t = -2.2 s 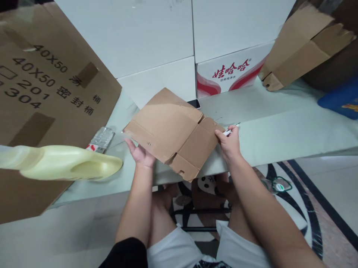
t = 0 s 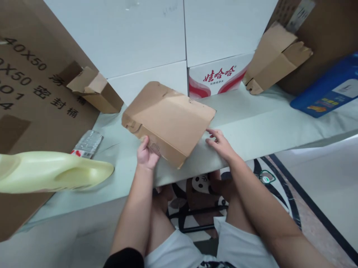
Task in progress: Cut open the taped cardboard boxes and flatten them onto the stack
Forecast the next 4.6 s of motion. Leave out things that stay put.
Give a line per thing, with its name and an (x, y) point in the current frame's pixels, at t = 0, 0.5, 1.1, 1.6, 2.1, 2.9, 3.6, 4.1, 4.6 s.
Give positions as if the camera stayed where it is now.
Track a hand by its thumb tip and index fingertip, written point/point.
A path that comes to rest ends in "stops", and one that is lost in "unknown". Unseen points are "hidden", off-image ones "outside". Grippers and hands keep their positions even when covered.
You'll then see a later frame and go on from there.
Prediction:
flattened brown cardboard box: (168, 121) (267, 110) (267, 59) stops
white utility knife: (213, 136) (195, 131) (195, 131) (195, 131) (195, 131) (195, 131) (195, 131) (195, 131) hidden
small taped cardboard box: (98, 92) (98, 92) (98, 92) (98, 92) (95, 98) (155, 155) (176, 137) (190, 136) (177, 119)
left hand: (150, 135)/(154, 132) (180, 138)/(185, 139) (187, 136)/(190, 137) (153, 134)/(154, 141) (125, 141)/(129, 147) (101, 156)/(98, 150) (147, 129)/(148, 128) (171, 126)/(174, 125) (153, 122)/(170, 125)
right hand: (205, 140)/(205, 133) (271, 139)/(276, 144) (265, 82)/(270, 76) (185, 119)/(182, 114) (99, 109)/(99, 106) (179, 161)/(180, 161) (196, 138)/(209, 120) (215, 143)/(207, 134) (199, 148)/(191, 131)

